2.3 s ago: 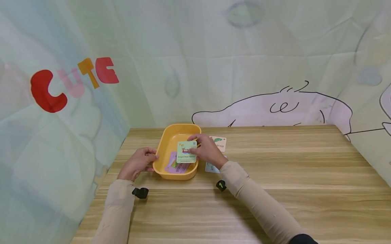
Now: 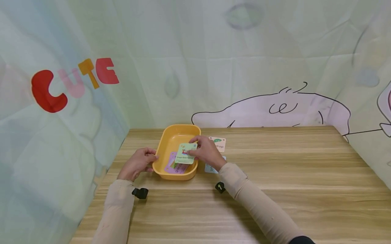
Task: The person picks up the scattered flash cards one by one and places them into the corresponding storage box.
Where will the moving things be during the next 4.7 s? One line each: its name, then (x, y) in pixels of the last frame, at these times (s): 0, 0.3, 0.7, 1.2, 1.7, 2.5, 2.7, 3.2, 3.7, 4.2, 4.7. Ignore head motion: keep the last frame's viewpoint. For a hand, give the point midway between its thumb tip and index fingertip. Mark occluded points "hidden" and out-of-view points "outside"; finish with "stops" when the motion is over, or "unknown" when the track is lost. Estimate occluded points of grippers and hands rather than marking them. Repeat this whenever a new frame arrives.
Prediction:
green flash card: (186, 153) (186, 153) (186, 153) (186, 154) (187, 161) (181, 165) stops
right hand: (181, 148) (181, 148) (182, 148) (181, 148) (181, 148) (180, 149) (182, 148) (187, 147) (193, 146) (201, 149) (205, 154)

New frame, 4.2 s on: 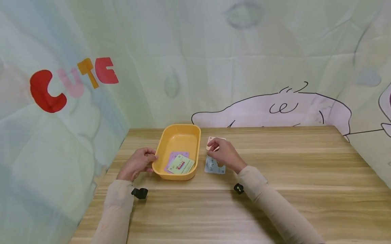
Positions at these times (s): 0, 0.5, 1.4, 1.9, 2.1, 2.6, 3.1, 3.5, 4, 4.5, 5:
right hand: (200, 149) (205, 154) (207, 159) (207, 161) (207, 161) (208, 161) (209, 163) (209, 164) (210, 162) stops

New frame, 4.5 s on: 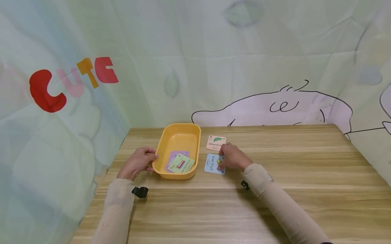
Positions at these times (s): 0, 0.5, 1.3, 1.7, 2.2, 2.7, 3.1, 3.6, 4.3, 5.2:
blue kiwi fruit flash card: (215, 163) (215, 163) (216, 162) (216, 161) (218, 160) (218, 159) (219, 157) (219, 156) (220, 154) (222, 150)
right hand: (211, 161) (211, 160) (211, 158) (211, 157) (212, 156) (212, 154) (212, 153) (213, 152) (214, 149) (216, 145)

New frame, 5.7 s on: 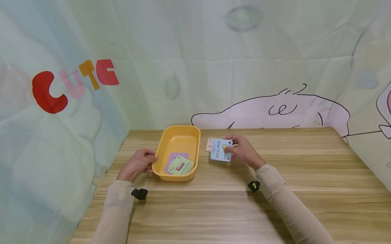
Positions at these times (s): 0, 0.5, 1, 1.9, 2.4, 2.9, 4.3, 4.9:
blue kiwi fruit flash card: (222, 150) (222, 148) (223, 146) (223, 144) (221, 142) (219, 142) (212, 143) (211, 143)
right hand: (216, 145) (216, 143) (217, 141) (218, 138) (216, 137) (214, 136) (208, 137) (206, 138)

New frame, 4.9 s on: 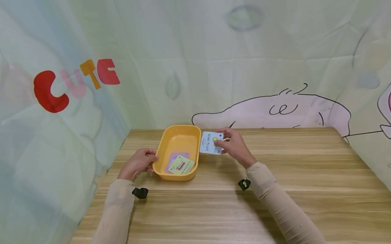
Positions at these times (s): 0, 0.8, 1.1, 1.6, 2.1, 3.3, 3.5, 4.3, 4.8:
blue kiwi fruit flash card: (211, 143) (208, 145) (206, 145) (204, 145) (201, 147) (195, 151) (194, 152) (191, 152) (190, 152)
right hand: (207, 137) (203, 139) (202, 139) (199, 140) (196, 141) (190, 144) (189, 145) (187, 146) (186, 146)

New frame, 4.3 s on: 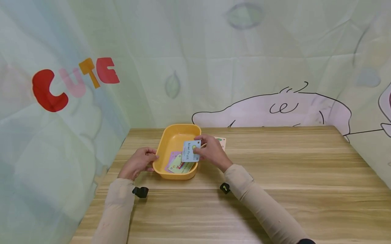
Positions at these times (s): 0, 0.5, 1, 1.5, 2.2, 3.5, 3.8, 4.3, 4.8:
blue kiwi fruit flash card: (191, 151) (190, 151) (189, 156) (182, 164) stops
right hand: (187, 145) (186, 145) (185, 144) (186, 145) (189, 145) (198, 144) (202, 143) (206, 139) (212, 138)

